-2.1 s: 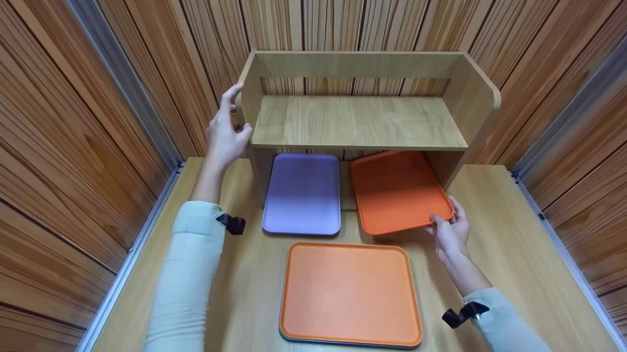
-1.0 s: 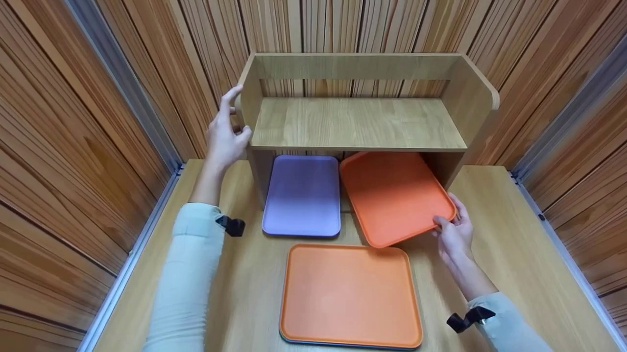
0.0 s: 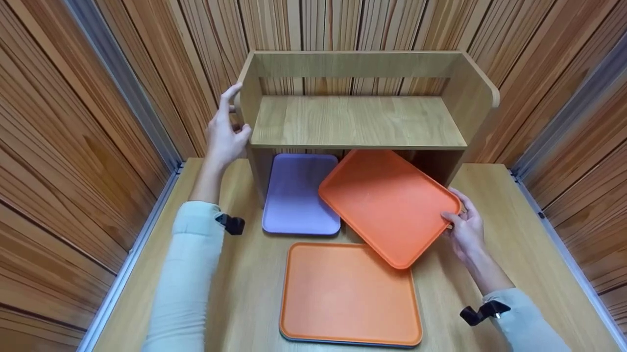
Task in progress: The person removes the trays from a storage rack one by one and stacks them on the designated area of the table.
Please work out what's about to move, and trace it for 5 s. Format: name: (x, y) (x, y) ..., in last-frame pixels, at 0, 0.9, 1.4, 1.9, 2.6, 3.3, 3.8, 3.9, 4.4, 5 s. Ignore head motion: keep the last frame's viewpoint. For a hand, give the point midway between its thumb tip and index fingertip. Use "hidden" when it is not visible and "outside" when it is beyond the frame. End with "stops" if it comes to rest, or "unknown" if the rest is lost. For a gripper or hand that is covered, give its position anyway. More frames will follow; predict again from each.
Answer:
red-orange plastic tray: (390, 203) (383, 213) (376, 225) (370, 239) (363, 257) (360, 279) (356, 287) stops
right hand: (451, 200) (445, 198) (437, 202) (429, 207) (418, 219) (408, 238) (401, 244) stops

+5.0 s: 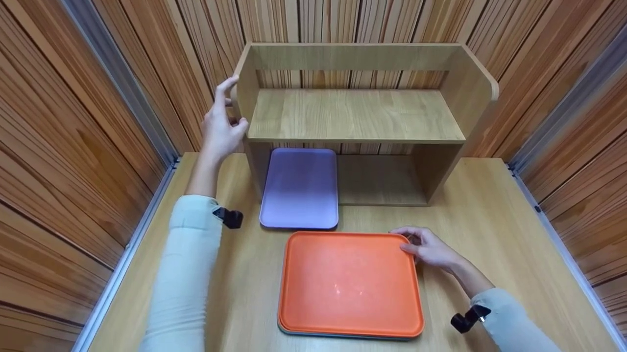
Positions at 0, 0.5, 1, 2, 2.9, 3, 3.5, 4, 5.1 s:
right hand: (398, 242) (397, 245) (400, 240) (376, 212) (351, 189) (350, 189) (346, 193) (339, 195) (333, 190)

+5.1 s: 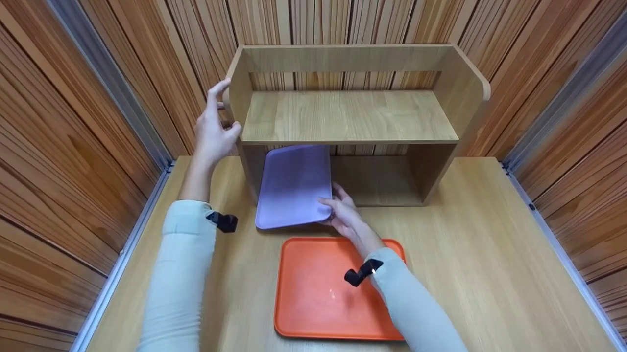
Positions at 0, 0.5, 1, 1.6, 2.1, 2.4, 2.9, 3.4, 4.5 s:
lavender plastic tray: (295, 185) (293, 183) (294, 182) (299, 181) (304, 184) (308, 189) (321, 195) (337, 199) (355, 221)
right hand: (329, 192) (326, 191) (330, 191) (338, 192) (347, 196) (353, 198) (370, 202) (387, 200) (409, 206)

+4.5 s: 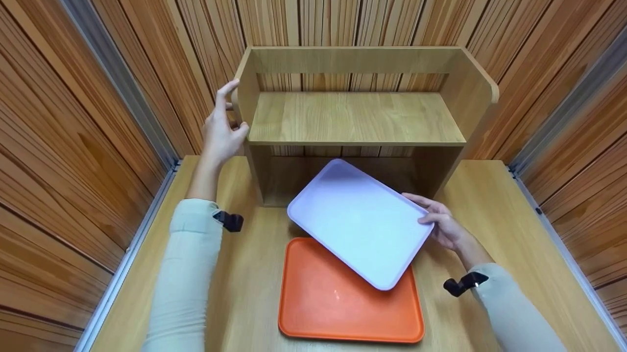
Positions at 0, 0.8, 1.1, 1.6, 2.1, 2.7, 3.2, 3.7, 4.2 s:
lavender plastic tray: (361, 222) (363, 246) (360, 256) (360, 274) (356, 281) (353, 281) (352, 279) (351, 284) (351, 288)
right hand: (415, 208) (416, 218) (411, 222) (405, 233) (397, 239) (392, 239) (391, 235) (386, 240) (385, 242)

